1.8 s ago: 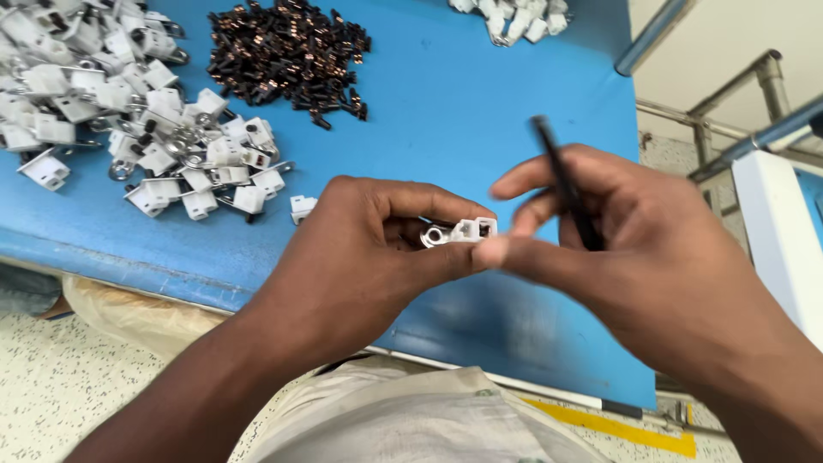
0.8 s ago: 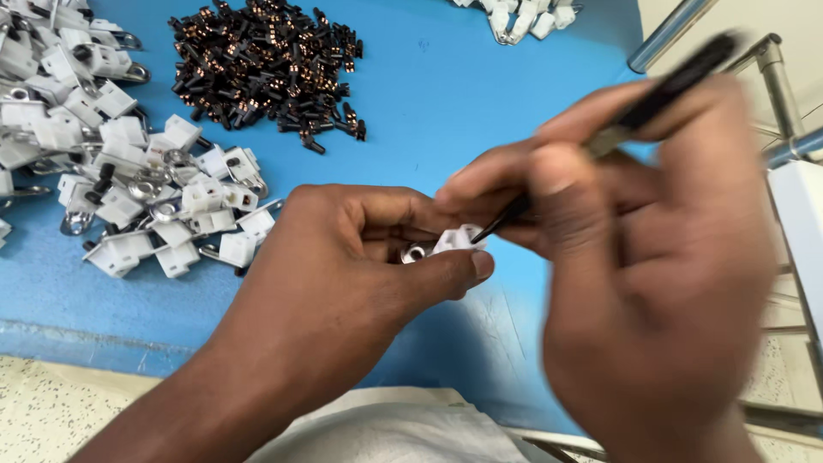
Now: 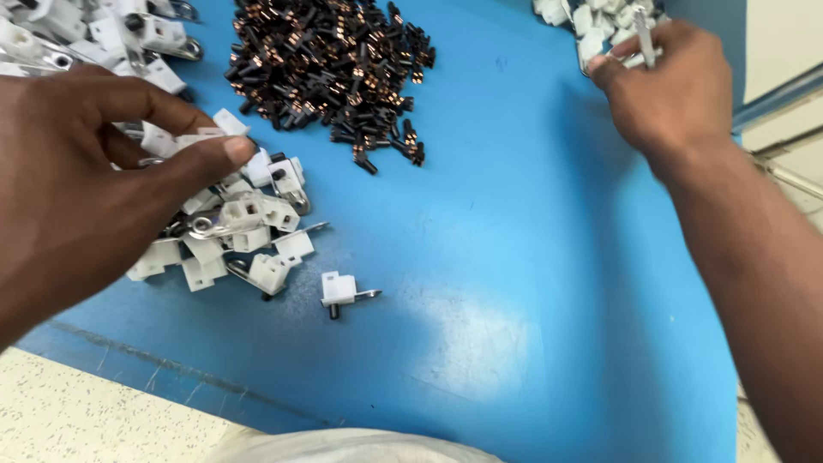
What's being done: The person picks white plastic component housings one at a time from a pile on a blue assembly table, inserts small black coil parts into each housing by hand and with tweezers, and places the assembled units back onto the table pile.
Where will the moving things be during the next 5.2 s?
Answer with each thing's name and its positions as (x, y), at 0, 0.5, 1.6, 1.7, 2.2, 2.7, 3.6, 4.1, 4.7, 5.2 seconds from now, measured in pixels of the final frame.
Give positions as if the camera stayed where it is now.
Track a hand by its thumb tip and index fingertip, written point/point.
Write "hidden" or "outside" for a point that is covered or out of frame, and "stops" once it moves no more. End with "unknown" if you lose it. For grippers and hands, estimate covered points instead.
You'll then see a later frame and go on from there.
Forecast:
black ESD tweezers: (646, 39) (623, 14) (481, 233) (504, 234) (467, 202) (635, 243) (747, 182) (780, 194) (739, 220) (647, 18)
white plastic housing with metal lug: (595, 58) (587, 53) (643, 55) stops
white plastic housing with metal lug: hidden hidden (342, 320) (337, 320) (406, 343) (473, 280) (514, 281) (507, 287) (502, 284) (619, 50)
small black and copper part: hidden hidden (446, 235) (446, 235) (461, 242) (485, 253) (510, 270) (502, 277) (505, 275) hidden
left hand: (239, 155)/(208, 135) (227, 150)/(185, 111) (348, 330)/(331, 312) (344, 333)/(327, 320) (415, 370)/(395, 337) (489, 310)/(490, 275) (524, 319)/(525, 285) (517, 318)/(511, 298) (525, 309)/(516, 291) (180, 111)/(173, 106)
right hand: (598, 68)/(624, 63) (585, 45)/(610, 48) (444, 266)/(471, 250) (449, 262)/(478, 246) (434, 250)/(457, 240) (506, 283)/(511, 253) outside/(781, 71) (806, 148)/(770, 105) (696, 160)/(665, 158) (611, 39)/(654, 29)

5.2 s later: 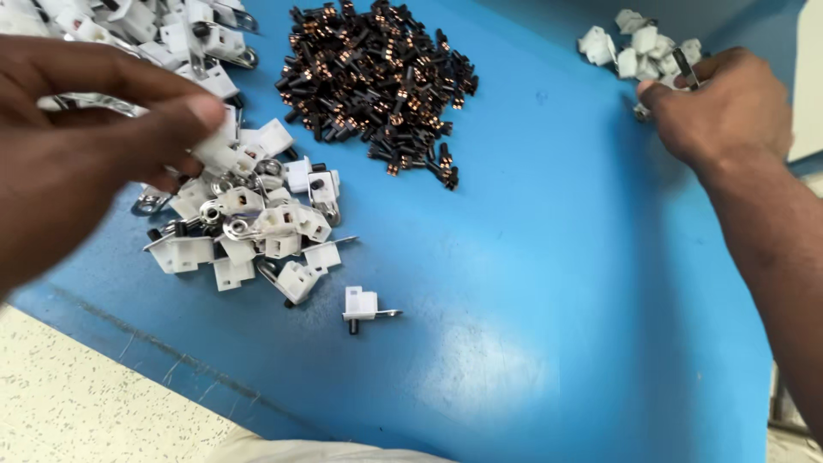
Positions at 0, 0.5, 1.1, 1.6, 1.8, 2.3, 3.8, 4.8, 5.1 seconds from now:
black ESD tweezers: (687, 71) (696, 50) (493, 187) (487, 219) (468, 255) (539, 283) (663, 302) (670, 340) (610, 322)
white plastic housing with metal lug: (653, 98) (655, 105) (683, 118) stops
white plastic housing with metal lug: hidden hidden (340, 333) (319, 329) (316, 322) (403, 315) (472, 339) (478, 340) (470, 349)
small black and copper part: hidden hidden hidden (431, 265) (433, 270) hidden (519, 334) (519, 323) (503, 329)
left hand: (210, 111)/(205, 104) (174, 104)/(146, 79) (350, 360)/(343, 330) (330, 352)/(331, 316) (327, 346)/(325, 308) (410, 348)/(397, 305) (504, 365)/(511, 332) (494, 364)/(508, 332) (496, 377)/(498, 334)
right hand: (647, 86)/(692, 82) (652, 90)/(684, 93) (459, 214)/(460, 195) (451, 258)/(477, 257) (420, 283)/(430, 259) (496, 297)/(508, 291) (589, 311)/(629, 333) (565, 367)/(580, 320) (533, 333)/(527, 317)

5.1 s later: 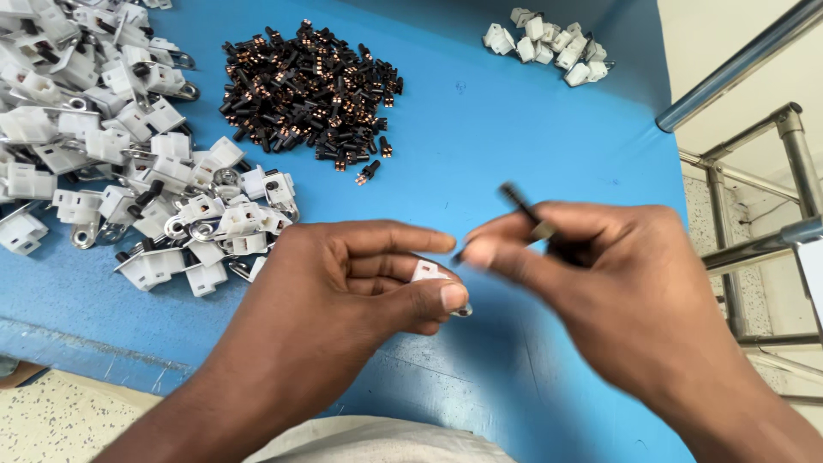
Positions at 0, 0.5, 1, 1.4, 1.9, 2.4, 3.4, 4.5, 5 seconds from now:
black ESD tweezers: (540, 228) (552, 179) (517, 195) (556, 226) (612, 117) (556, 179) (544, 9) (418, 143) (396, 151)
white plastic housing with metal lug: (433, 277) (421, 227) (420, 226) (433, 235) (465, 243) (438, 241) (501, 29) (492, 35) (492, 35)
white plastic housing with metal lug: hidden hidden hidden hidden hidden hidden hidden (316, 240) (254, 251)
small black and copper part: (459, 257) (452, 210) (420, 224) (428, 228) (459, 236) (443, 239) hidden hidden hidden
left hand: (457, 288)/(456, 263) (442, 251)/(426, 227) (452, 237)/(452, 216) (453, 261)/(445, 237) (479, 274)/(471, 247) (468, 259)/(471, 242) (164, 132)/(128, 137) (384, 221)/(387, 216) (333, 217)/(338, 226)
right hand: (482, 250)/(478, 245) (487, 206)/(484, 218) (439, 217)/(467, 221) (551, 158)/(516, 185) (597, 112)/(598, 91) (498, 138)/(521, 147) (502, 42)/(517, 15) (388, 179)/(397, 172) (366, 184)/(377, 177)

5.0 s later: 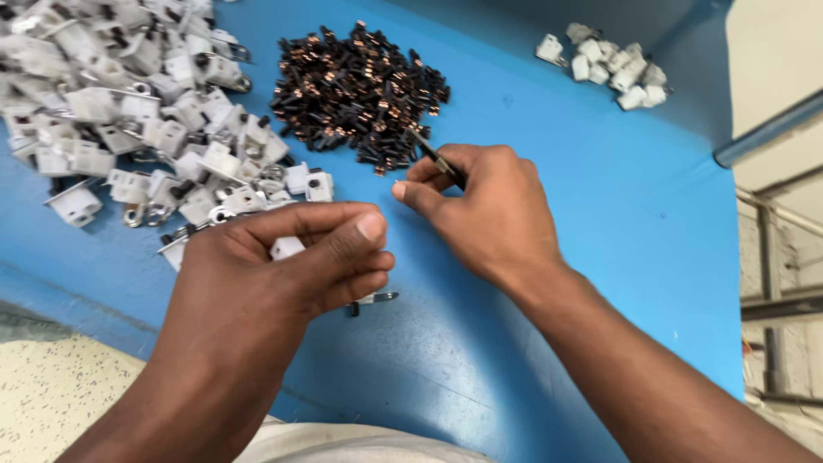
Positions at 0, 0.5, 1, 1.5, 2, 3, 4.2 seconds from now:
black ESD tweezers: (437, 161) (548, 153) (539, 159) (531, 188) (514, 206) (619, 252) (707, 164)
white plastic housing with metal lug: (288, 250) (299, 243) (311, 251) (347, 274) (325, 255) (434, 259) (499, 276)
small black and copper part: (413, 197) (402, 226) (430, 257) (451, 287) (435, 261) hidden (509, 263)
left hand: (370, 225)/(372, 232) (377, 228)/(392, 218) (399, 253)/(412, 267) (423, 276)/(439, 298) (402, 245)/(417, 263) (474, 278)/(461, 248) (536, 330)/(506, 284)
right hand: (403, 191)/(414, 185) (475, 200)/(457, 201) (452, 248)/(453, 244) (479, 277)/(461, 288) (443, 258)/(432, 244) (537, 281)/(556, 287) (709, 139)/(680, 140)

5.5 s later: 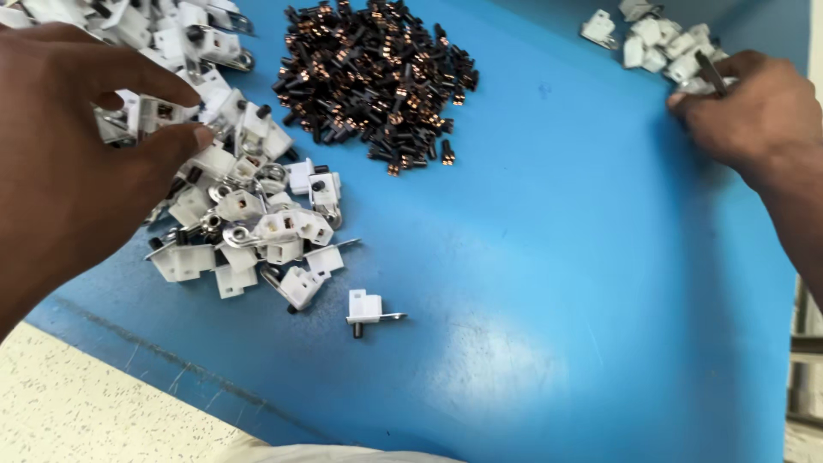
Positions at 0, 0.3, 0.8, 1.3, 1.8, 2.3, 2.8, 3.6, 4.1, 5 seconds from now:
black ESD tweezers: (711, 75) (701, 122) (487, 122) (519, 206) (605, 192) (637, 287) (627, 272) outside (655, 60) (460, 89)
white plastic housing with metal lug: (701, 86) (721, 78) stops
white plastic housing with metal lug: (161, 118) (210, 165) (363, 282) (395, 289) (430, 297) (464, 312) (473, 303) (497, 306) (314, 186) hidden
small black and copper part: (447, 152) (447, 152) (447, 154) (479, 232) (494, 214) (493, 282) (482, 287) (500, 287) hidden hidden
left hand: (210, 126)/(188, 86) (303, 168)/(285, 116) (381, 308)/(364, 273) (412, 319)/(394, 303) (464, 341)/(443, 314) (492, 384)/(477, 331) (508, 347)/(491, 318) (535, 365)/(503, 321) (330, 212)/(302, 193) (403, 315)/(386, 296)
right hand: (677, 99)/(718, 78) (645, 147)/(644, 161) (451, 166)/(460, 146) (463, 252)/(514, 245) (518, 235)/(511, 219) (505, 338)/(518, 303) (516, 336)/(537, 283) unknown

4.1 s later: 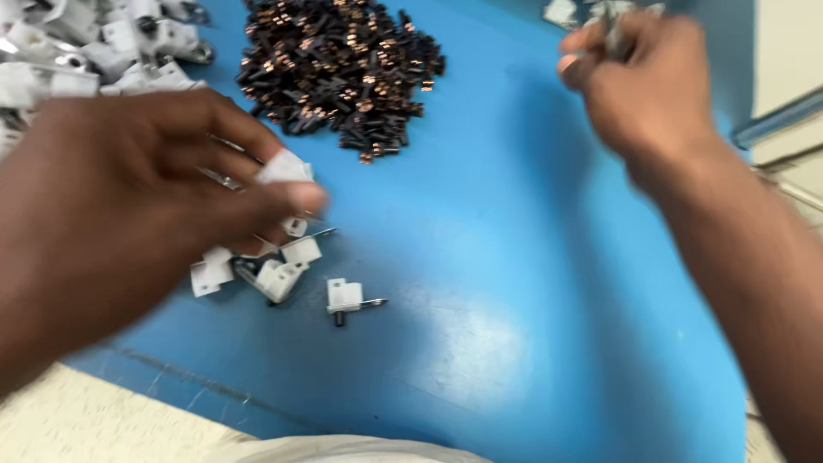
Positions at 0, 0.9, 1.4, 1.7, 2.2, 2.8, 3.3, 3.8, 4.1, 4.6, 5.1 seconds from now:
black ESD tweezers: (613, 36) (426, 71) (526, 126) (492, 113) (548, 223) (580, 257) (566, 241) (580, 260) (545, 242) (659, 241) (593, 276)
white plastic housing with metal lug: hidden (348, 262) (350, 271) (366, 266) (405, 271) (384, 281) (381, 282) (407, 291) (407, 289) (445, 283) (445, 282)
small black and copper part: hidden hidden (462, 132) (462, 129) (505, 238) (507, 268) (515, 274) (503, 261) (505, 251) (510, 223) (459, 266)
left hand: (304, 199)/(274, 182) (382, 295)/(366, 280) (377, 302)/(358, 291) (409, 295)/(398, 274) (450, 306)/(434, 283) (417, 314)/(400, 299) (423, 311)/(401, 300) (443, 330)/(434, 305) (461, 325)/(451, 302) (479, 326)/(464, 295) (470, 321)/(464, 301)
right hand: (573, 54)/(583, 55) (414, 113)/(394, 69) (512, 164)/(493, 143) (457, 146)/(475, 128) (516, 261)/(546, 276) (499, 280)/(489, 231) (516, 264)/(516, 274) (518, 287)/(529, 273) (501, 271)/(512, 240) (535, 259)/(537, 207) (488, 309)/(492, 252)

